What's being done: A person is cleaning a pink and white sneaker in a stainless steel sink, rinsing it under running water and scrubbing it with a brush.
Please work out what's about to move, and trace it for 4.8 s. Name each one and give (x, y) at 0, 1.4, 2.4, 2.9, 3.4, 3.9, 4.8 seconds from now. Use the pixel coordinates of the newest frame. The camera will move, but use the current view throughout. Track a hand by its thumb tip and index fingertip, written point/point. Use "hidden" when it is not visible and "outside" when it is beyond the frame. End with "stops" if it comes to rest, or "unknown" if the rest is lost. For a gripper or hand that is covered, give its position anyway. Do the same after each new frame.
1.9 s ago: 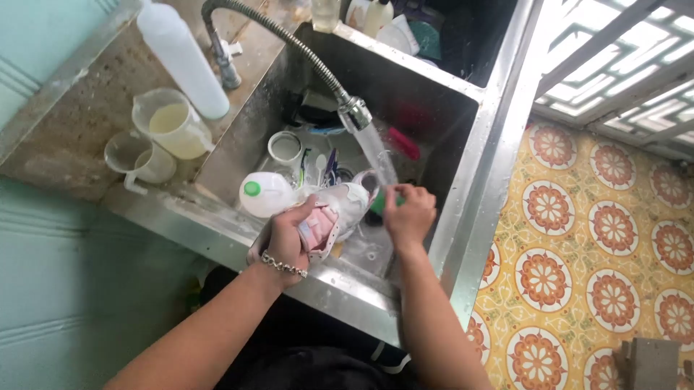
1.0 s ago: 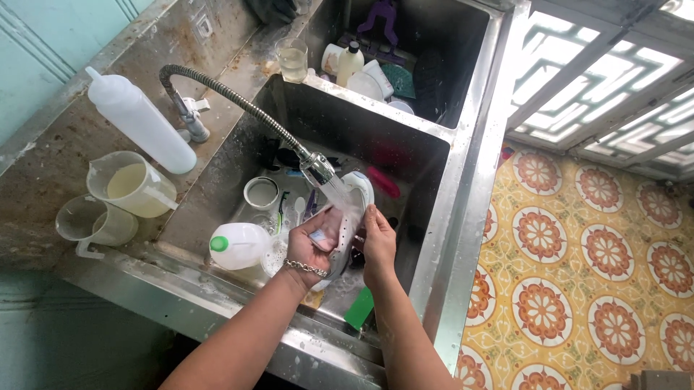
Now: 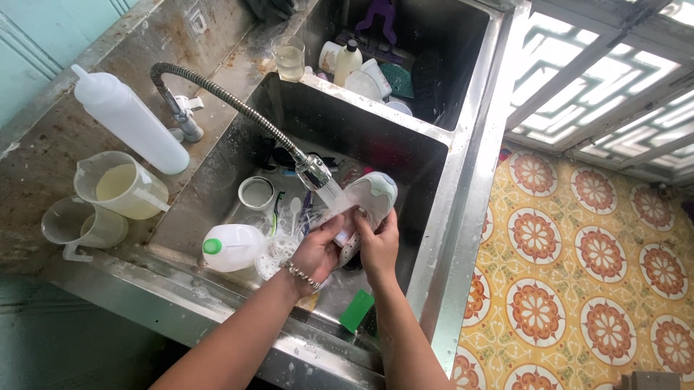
pink and white sneaker: (362, 209) (349, 234) (370, 217) (388, 207) (358, 228) (341, 247) (356, 243)
left hand: (344, 212)/(355, 208) (345, 236)/(343, 238) (332, 232)/(336, 212) (353, 236)/(337, 209) (342, 239)/(343, 218) (329, 250)/(321, 234) (337, 245)/(334, 224)
right hand: (356, 213)/(379, 198) (362, 223)/(361, 225) (354, 225)/(391, 210) (387, 222)/(422, 208) (366, 227)/(369, 220) (356, 245)/(355, 246) (368, 246)/(374, 216)

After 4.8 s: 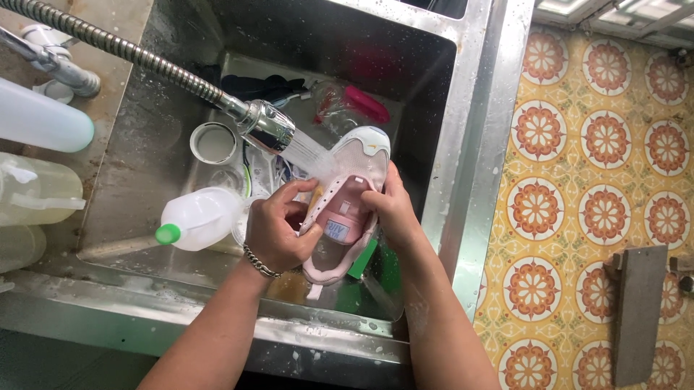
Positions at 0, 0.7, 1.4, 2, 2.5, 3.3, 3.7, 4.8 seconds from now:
pink and white sneaker: (346, 206) (341, 192) (334, 175) (344, 169) (307, 219) hidden hidden hidden
pink scrub brush: (367, 105) (367, 105) (367, 105) (367, 105) (367, 105) (361, 97) (361, 106) (291, 216)
left hand: (322, 214)/(313, 187) (307, 199)/(315, 181) (312, 172)/(305, 172) (307, 164)/(320, 162) unknown
right hand: (361, 208)/(363, 165) (345, 184)/(362, 170) (342, 175)/(369, 141) (364, 158)/(391, 150) (320, 191)/(302, 197) (369, 111)/(375, 91) (367, 120)/(377, 112) (256, 219)/(262, 223)

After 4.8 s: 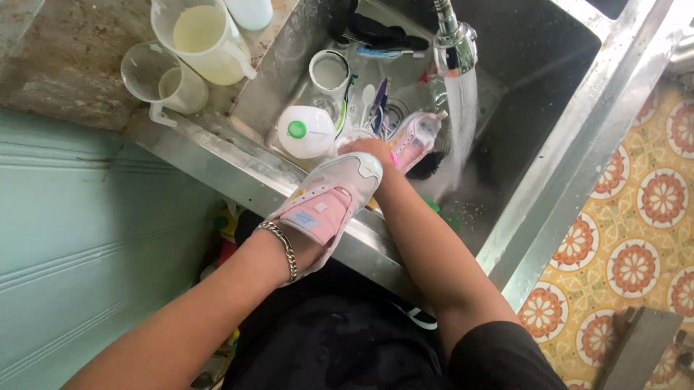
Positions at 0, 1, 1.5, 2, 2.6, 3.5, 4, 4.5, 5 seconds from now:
pink scrub brush: (393, 159) (459, 206) (463, 202) (452, 216) (462, 202) (435, 239) (443, 227) (452, 218) (458, 202)
right hand: (347, 156)/(348, 162) (421, 204)/(445, 216) (427, 200)/(444, 191) (415, 212)/(427, 196) (424, 200)/(438, 184) (391, 234)/(402, 213) (394, 217)/(408, 201) (406, 208)/(420, 195) (417, 201)/(430, 189)

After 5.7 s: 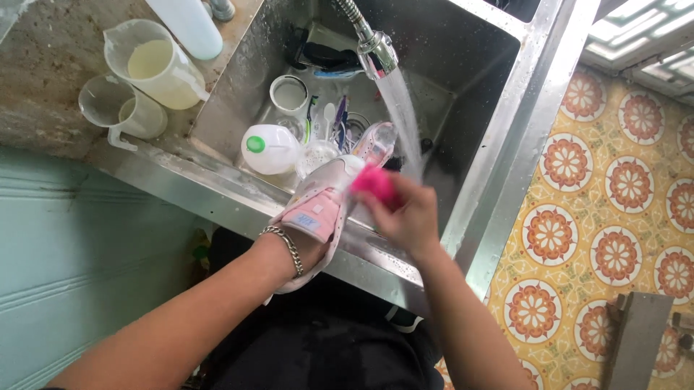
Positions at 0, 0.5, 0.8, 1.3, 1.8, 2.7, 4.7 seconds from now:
pink scrub brush: (375, 184) (371, 188) (384, 177) (384, 184) (369, 186) (389, 173) (413, 199)
right hand: (355, 197)/(369, 187) (353, 201)/(365, 190) (368, 189)/(380, 178) (368, 196)/(377, 183) (356, 198)/(362, 186) (377, 185)/(395, 166) (419, 129)/(438, 112)

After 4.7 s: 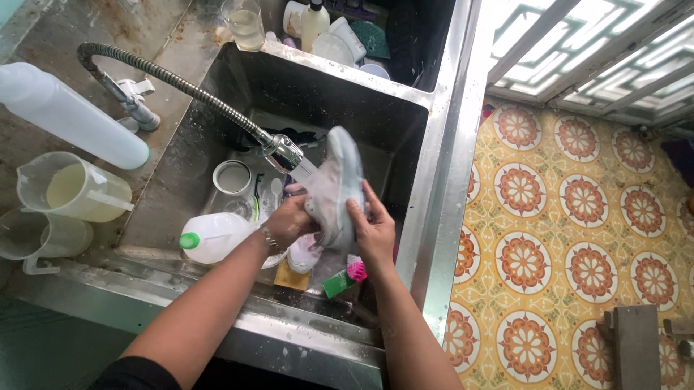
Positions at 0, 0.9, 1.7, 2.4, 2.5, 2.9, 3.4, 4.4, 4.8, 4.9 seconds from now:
pink and white sneaker: (337, 190) (349, 195) (366, 173) (374, 167) (364, 179) (325, 208) (331, 211) (320, 247) (255, 296) (236, 305)
left hand: (321, 217)/(328, 202) (350, 186)/(334, 211) (342, 181)/(340, 193) (348, 196)/(346, 195) (354, 213)/(347, 196) (327, 260)/(326, 244) (322, 213)/(318, 196) (302, 258)/(300, 289) (252, 329)/(275, 346) (247, 342)/(272, 353)
right hand: (350, 202)/(367, 181) (357, 195)/(372, 191) (349, 204)/(386, 184) (360, 205)/(397, 177) (366, 204)/(391, 179) (321, 219)/(330, 217) (336, 217)/(337, 214) (334, 215)/(320, 231) (328, 240)/(344, 244) (339, 247)/(357, 245)

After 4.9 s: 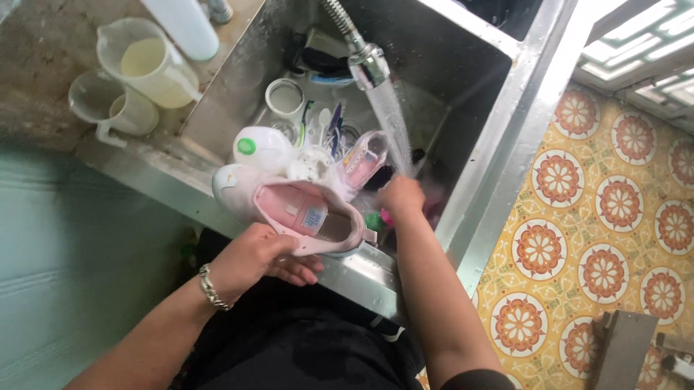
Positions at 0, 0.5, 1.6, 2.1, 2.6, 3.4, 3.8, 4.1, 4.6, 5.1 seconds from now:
pink and white sneaker: (293, 209) (280, 210) (269, 215) (252, 217) (249, 213) (266, 211) (326, 179) (356, 177) (306, 227) (364, 287)
pink scrub brush: (387, 216) (387, 174) (400, 199) (402, 208) (352, 177) (386, 187) (380, 167) (388, 139) (389, 166) (361, 181)
left hand: (300, 244)/(319, 261) (301, 241)/(316, 250) (314, 235)/(326, 235) (296, 227)/(309, 232) (286, 225)/(300, 232) (307, 235)/(312, 252) (335, 228)/(322, 233) (344, 229)/(331, 228) (338, 312)/(370, 290) (358, 232)/(349, 193)
right hand: (377, 188)/(394, 191) (377, 193)/(392, 185) (406, 199)/(415, 182) (378, 247)/(405, 195) (347, 192)/(362, 171) (371, 194)/(386, 189) (358, 189)/(375, 174) (361, 172)/(379, 160) (365, 193)/(383, 167) (340, 219)/(358, 187)

